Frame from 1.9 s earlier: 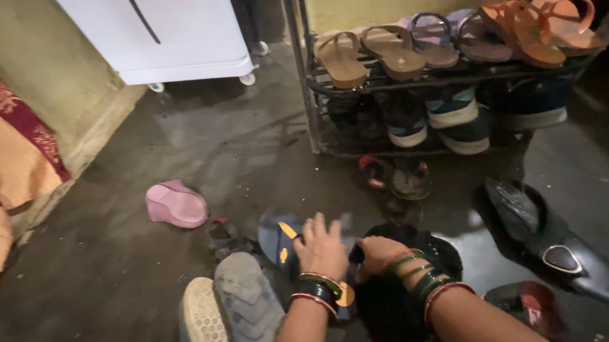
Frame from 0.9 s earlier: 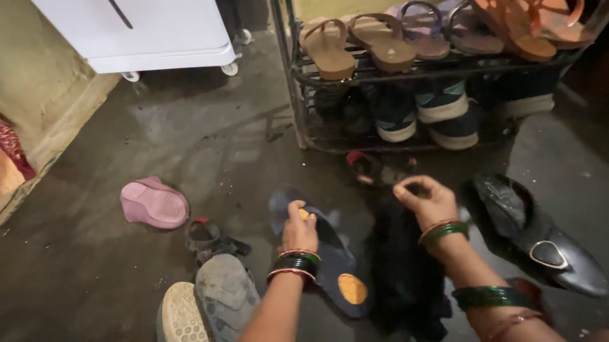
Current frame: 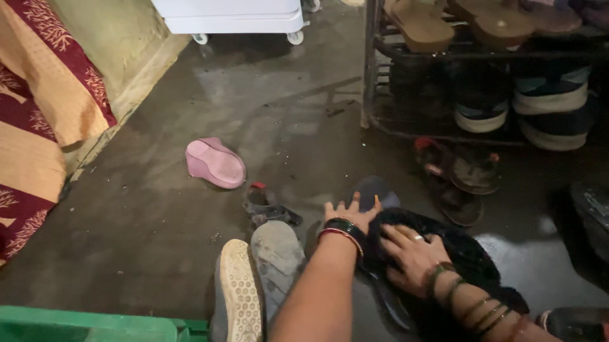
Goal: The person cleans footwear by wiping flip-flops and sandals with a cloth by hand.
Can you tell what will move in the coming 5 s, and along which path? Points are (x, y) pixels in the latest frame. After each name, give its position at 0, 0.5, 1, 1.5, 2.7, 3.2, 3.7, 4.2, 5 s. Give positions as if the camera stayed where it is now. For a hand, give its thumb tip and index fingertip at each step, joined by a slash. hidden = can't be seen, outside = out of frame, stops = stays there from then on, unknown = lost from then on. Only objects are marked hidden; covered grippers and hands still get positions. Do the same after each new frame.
navy flip-flop with orange accents: (383, 233) (379, 227) (384, 219) (374, 207) (372, 202) (378, 197) (376, 198) (374, 193) (376, 221)
black cloth: (447, 266) (449, 274) (453, 282) (442, 276) (442, 270) (445, 265) (444, 267) (444, 260) (448, 260)
left hand: (369, 222)/(382, 199) (369, 216)/(382, 205) (374, 222)/(379, 208) (362, 218)/(377, 198) (360, 236)/(353, 217) (362, 232)/(357, 214) (361, 235)/(357, 214) (358, 240)/(357, 217) (368, 241)/(360, 221)
right hand: (394, 275)/(382, 239) (386, 277)/(390, 238) (399, 292)/(384, 256) (374, 263)/(377, 226) (380, 257)/(379, 220) (380, 254)/(381, 220) (383, 257)/(379, 225) (374, 242)/(377, 207) (378, 224)/(383, 198)

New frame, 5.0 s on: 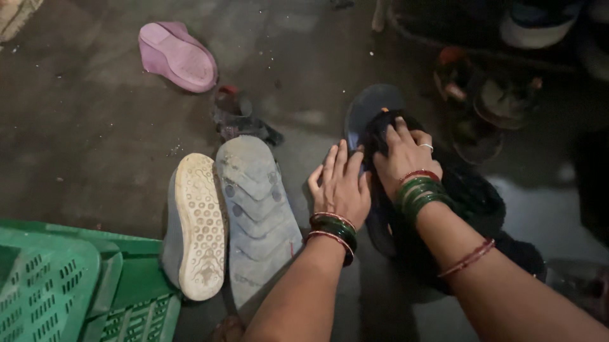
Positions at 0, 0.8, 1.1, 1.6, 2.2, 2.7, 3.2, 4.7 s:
navy flip-flop with orange accents: (376, 152) (376, 135) (386, 165) (376, 166) (389, 170) (381, 187) (389, 184) (384, 182)
black cloth: (452, 204) (446, 218) (461, 236) (452, 231) (455, 207) (439, 194) (447, 194) (435, 192)
left hand: (362, 175)/(357, 151) (359, 184)/(351, 145) (358, 176)/(350, 145) (362, 177)/(356, 149) (355, 203)/(370, 144) (359, 190)/(361, 164) (400, 208)/(370, 155) (393, 232)/(374, 162)
right hand: (378, 157)/(389, 126) (375, 186)/(377, 155) (410, 258)/(386, 227) (398, 197)/(393, 159) (451, 131)/(433, 117) (364, 150)/(356, 120) (378, 136)/(394, 112) (374, 121)/(392, 98)

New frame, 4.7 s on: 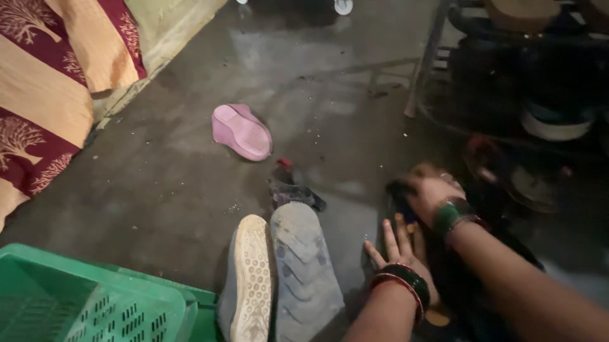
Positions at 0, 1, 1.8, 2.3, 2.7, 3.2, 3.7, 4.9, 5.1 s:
navy flip-flop with orange accents: (423, 247) (426, 238) (424, 232) (434, 248) (450, 217) (450, 208) (486, 170) (553, 79) (588, 89)
black cloth: (476, 261) (484, 280) (480, 288) (464, 267) (486, 255) (479, 273) (478, 262) (490, 239) (490, 239)
left hand: (434, 299)/(414, 227) (431, 285)/(413, 218) (429, 284)/(416, 222) (421, 229)/(403, 216) (454, 203)/(446, 204) (438, 190)/(430, 203) (470, 182)/(470, 180) (606, 29)/(592, 47) (578, 1)/(575, 34)
right hand: (413, 189)/(429, 169) (443, 226)/(451, 210) (440, 262)/(442, 229) (477, 223)/(480, 208) (495, 194)/(496, 159) (468, 317)/(452, 275) (508, 206)/(528, 165) (519, 216)/(540, 215) (532, 224)/(562, 215)

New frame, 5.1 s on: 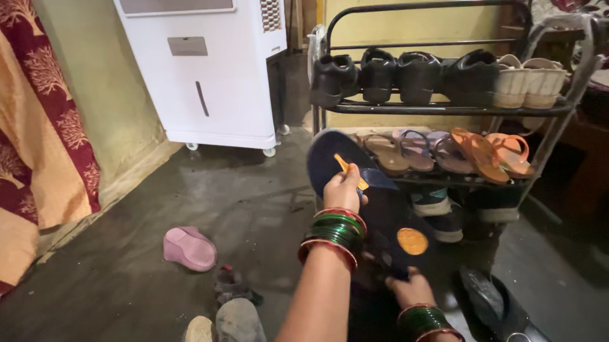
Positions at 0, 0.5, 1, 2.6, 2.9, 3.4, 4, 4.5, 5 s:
navy flip-flop with orange accents: (373, 199) (373, 191) (362, 198) (377, 66) (378, 52) (377, 44) (380, 38) (393, 42) (396, 44)
left hand: (354, 164)/(362, 175) (336, 163)/(341, 170) (351, 159)/(349, 167) (432, 118)/(415, 69) (403, 79)/(387, 58) (372, 116)/(361, 77) (376, 121)/(361, 81) (379, 129)/(366, 81) (375, 131)/(360, 82)
right hand: (390, 278)/(407, 268) (405, 256)/(394, 237) (393, 261)/(421, 232) (379, 140)/(386, 118) (382, 85)/(389, 64) (364, 58)/(381, 50) (365, 64)/(377, 52) (388, 52)/(407, 40) (396, 50)/(413, 47)

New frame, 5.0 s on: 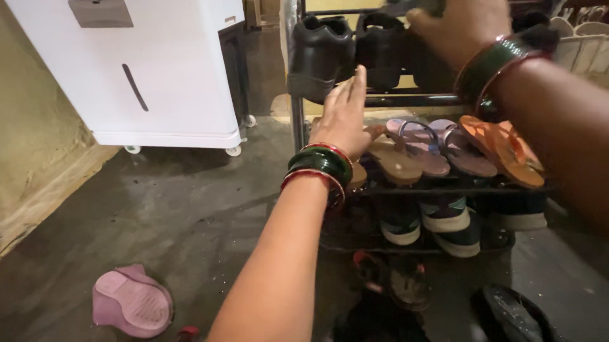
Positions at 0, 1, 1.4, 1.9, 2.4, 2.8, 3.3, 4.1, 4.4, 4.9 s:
navy flip-flop with orange accents: (409, 8) (480, 3) outside outside outside outside outside outside hidden hidden
left hand: (381, 132)/(360, 64) (413, 135)/(413, 69) (440, 140)/(453, 79) (491, 125)/(508, 55) (523, 99)/(562, 29) (553, 88)/(598, 38) (556, 86)/(603, 42) (562, 86)/(593, 20) (475, 106)/(499, 54) (332, 255)/(336, 210)
right hand: (411, 16)/(432, 13) (504, 15)/outside (517, 7)/outside (592, 7)/outside outside outside outside (597, 21)/outside (513, 59)/(526, 8) (340, 192)/(332, 166)

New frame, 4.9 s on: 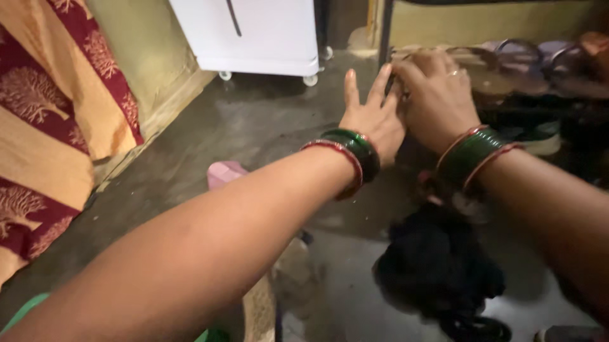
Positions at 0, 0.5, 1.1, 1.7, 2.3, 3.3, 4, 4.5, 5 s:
black cloth: (438, 266) (438, 266) (438, 266) (438, 266) (438, 266) (442, 265) outside outside outside
navy flip-flop with grey sole: (300, 280) (300, 280) (300, 280) (277, 333) (307, 205) (362, 225) outside outside hidden
left hand: (387, 148)/(395, 113) (324, 237)/(330, 208) (328, 292)/(316, 258) (309, 254)/(291, 245) (338, 138)/(311, 122) (373, 161)/(363, 155) outside outside outside
right hand: (401, 94)/(397, 67) (338, 199)/(331, 175) (334, 262)/(337, 233) (316, 273)/(325, 279) (348, 205)/(363, 184) (429, 244)/(447, 222) outside outside outside

